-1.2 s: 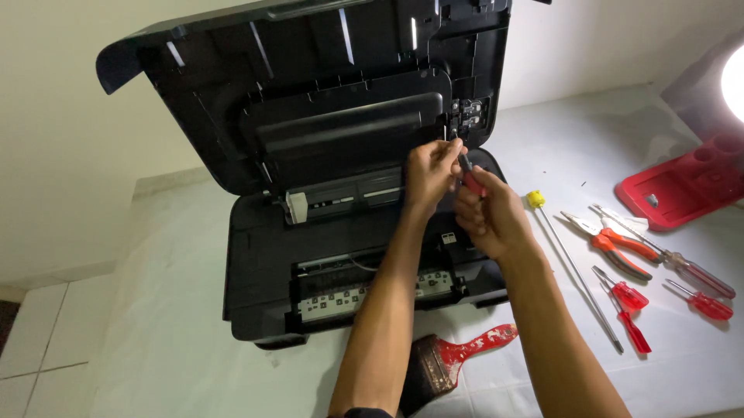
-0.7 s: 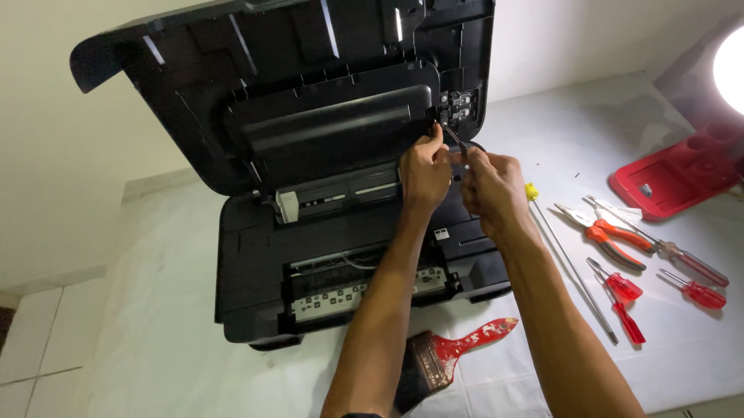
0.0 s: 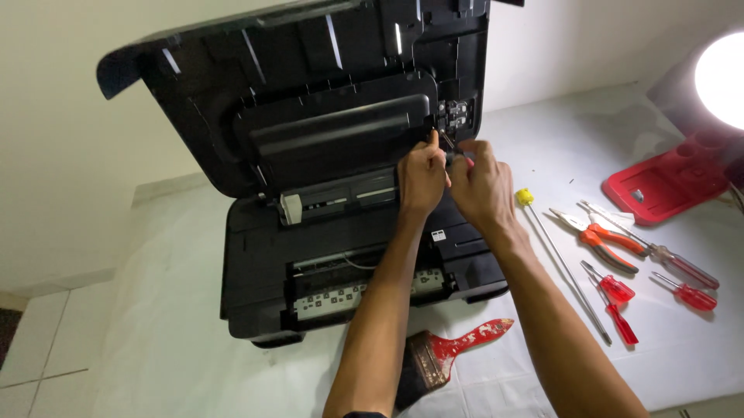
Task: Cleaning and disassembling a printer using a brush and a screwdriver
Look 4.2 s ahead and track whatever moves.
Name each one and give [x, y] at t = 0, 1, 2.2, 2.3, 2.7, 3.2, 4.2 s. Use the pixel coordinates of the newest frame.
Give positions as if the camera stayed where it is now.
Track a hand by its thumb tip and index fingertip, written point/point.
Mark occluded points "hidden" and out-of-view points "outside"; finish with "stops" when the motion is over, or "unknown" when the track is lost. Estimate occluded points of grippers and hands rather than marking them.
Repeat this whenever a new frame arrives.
red and black handled screwdriver: [459, 154] [558, 223] [560, 240] stops
long screwdriver with yellow handle: [561, 262] [561, 262] [573, 240] [577, 232] [554, 173] [509, 144] [484, 218]
right hand: [459, 158]/[461, 148] [559, 234]/[558, 223] [575, 284]/[565, 268] [565, 266]/[553, 274] [548, 193]/[530, 197] [488, 119]/[481, 118] [455, 160]/[451, 160]

